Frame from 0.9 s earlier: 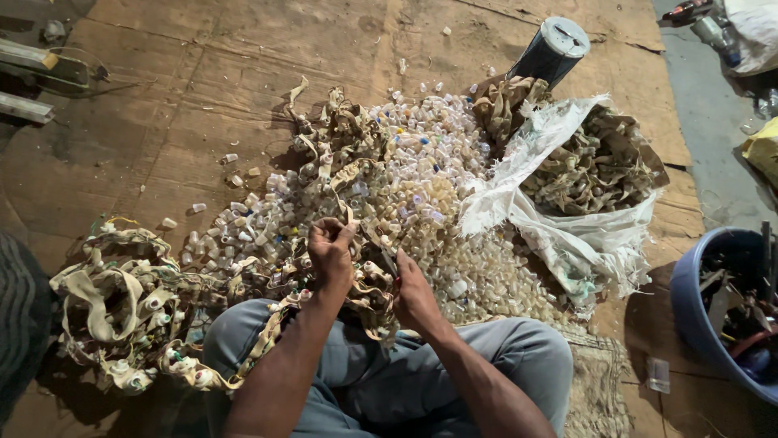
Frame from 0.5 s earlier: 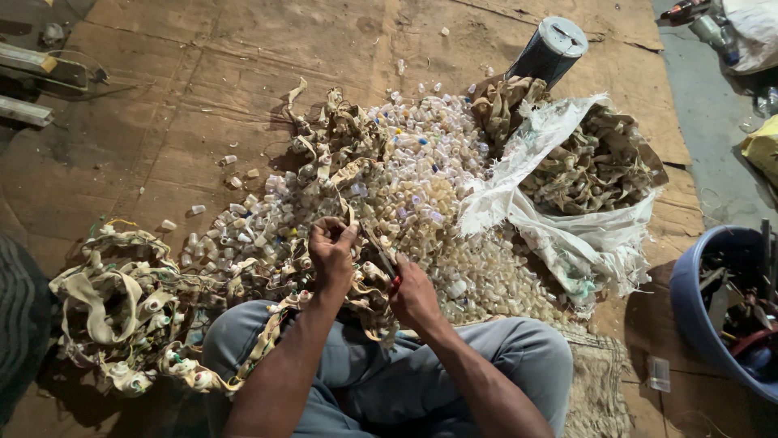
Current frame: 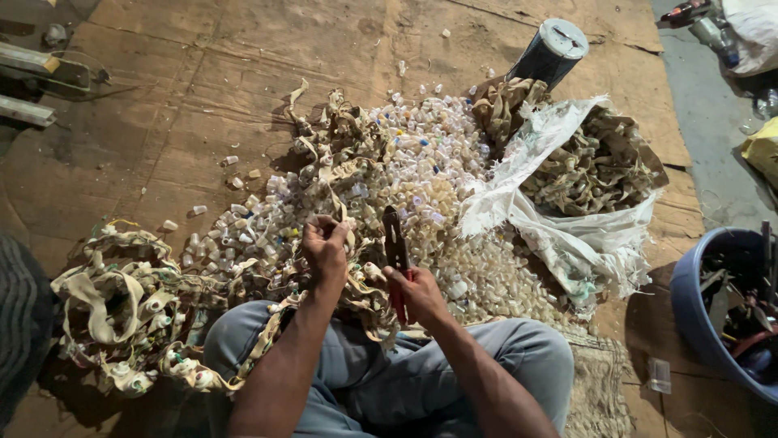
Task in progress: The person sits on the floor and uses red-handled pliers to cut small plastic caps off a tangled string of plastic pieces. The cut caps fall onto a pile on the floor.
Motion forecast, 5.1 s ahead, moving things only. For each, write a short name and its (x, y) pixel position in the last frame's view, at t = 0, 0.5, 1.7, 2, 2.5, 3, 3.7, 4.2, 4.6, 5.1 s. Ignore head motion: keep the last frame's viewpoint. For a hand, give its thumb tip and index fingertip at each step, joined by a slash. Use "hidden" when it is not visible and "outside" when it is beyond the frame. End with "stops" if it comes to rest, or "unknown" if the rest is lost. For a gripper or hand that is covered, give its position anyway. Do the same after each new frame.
red-handled pliers: (396, 259) (425, 242) (405, 241) (424, 232) (400, 251) (407, 235) (384, 261) (383, 262) (384, 260) (404, 242)
tangled beige string with plastic caps: (345, 225) (356, 234) (385, 242) (372, 229) (351, 228) (357, 226) (345, 222) (346, 220) (343, 222) (360, 233)
left hand: (346, 224)/(333, 219) (364, 231)/(356, 221) (391, 251)/(391, 258) (380, 238)/(381, 237) (355, 227)/(357, 230) (354, 226)/(359, 229) (340, 220)/(340, 226) (344, 223)/(342, 229) (340, 217)/(341, 226) (363, 237)/(370, 239)
right hand: (387, 268)/(391, 289) (413, 261)/(407, 259) (391, 262)/(402, 232) (409, 247)/(412, 237) (396, 250)/(394, 254) (388, 268)/(387, 242) (402, 286)/(394, 249) (392, 282)/(392, 269) (378, 282)/(382, 296) (393, 253)/(383, 250)

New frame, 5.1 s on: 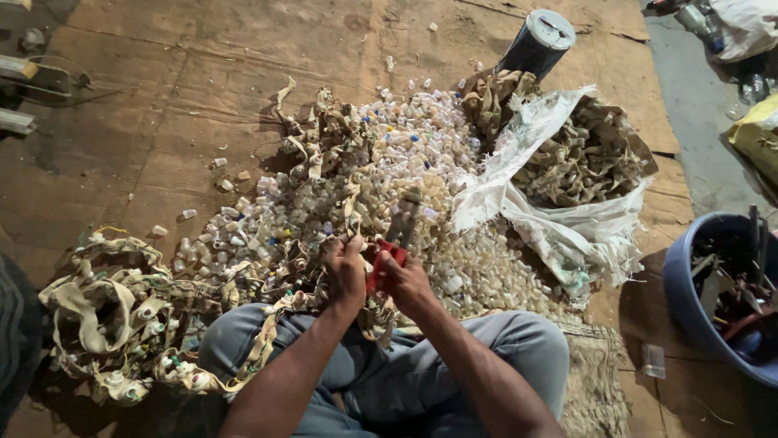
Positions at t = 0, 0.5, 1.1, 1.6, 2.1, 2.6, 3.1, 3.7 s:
red-handled pliers: (396, 240) (385, 243) (407, 233) (385, 258) (387, 257) (387, 253) (385, 255) (374, 263)
tangled beige string with plastic caps: (353, 232) (317, 222) (354, 232) (346, 220) (351, 221) (352, 220) (350, 215) (343, 215)
left hand: (355, 235)/(362, 237) (317, 227)/(322, 227) (354, 235)/(349, 236) (340, 221)/(347, 225) (347, 224)/(355, 229) (346, 225)/(348, 230) (348, 218)/(348, 213) (335, 214)/(339, 212)
right hand: (386, 251)/(376, 248) (376, 268)/(366, 258) (398, 274)/(392, 245) (404, 293)/(399, 251) (402, 281)/(404, 245) (401, 273)/(397, 240) (389, 277)/(387, 274) (366, 285)/(370, 299)

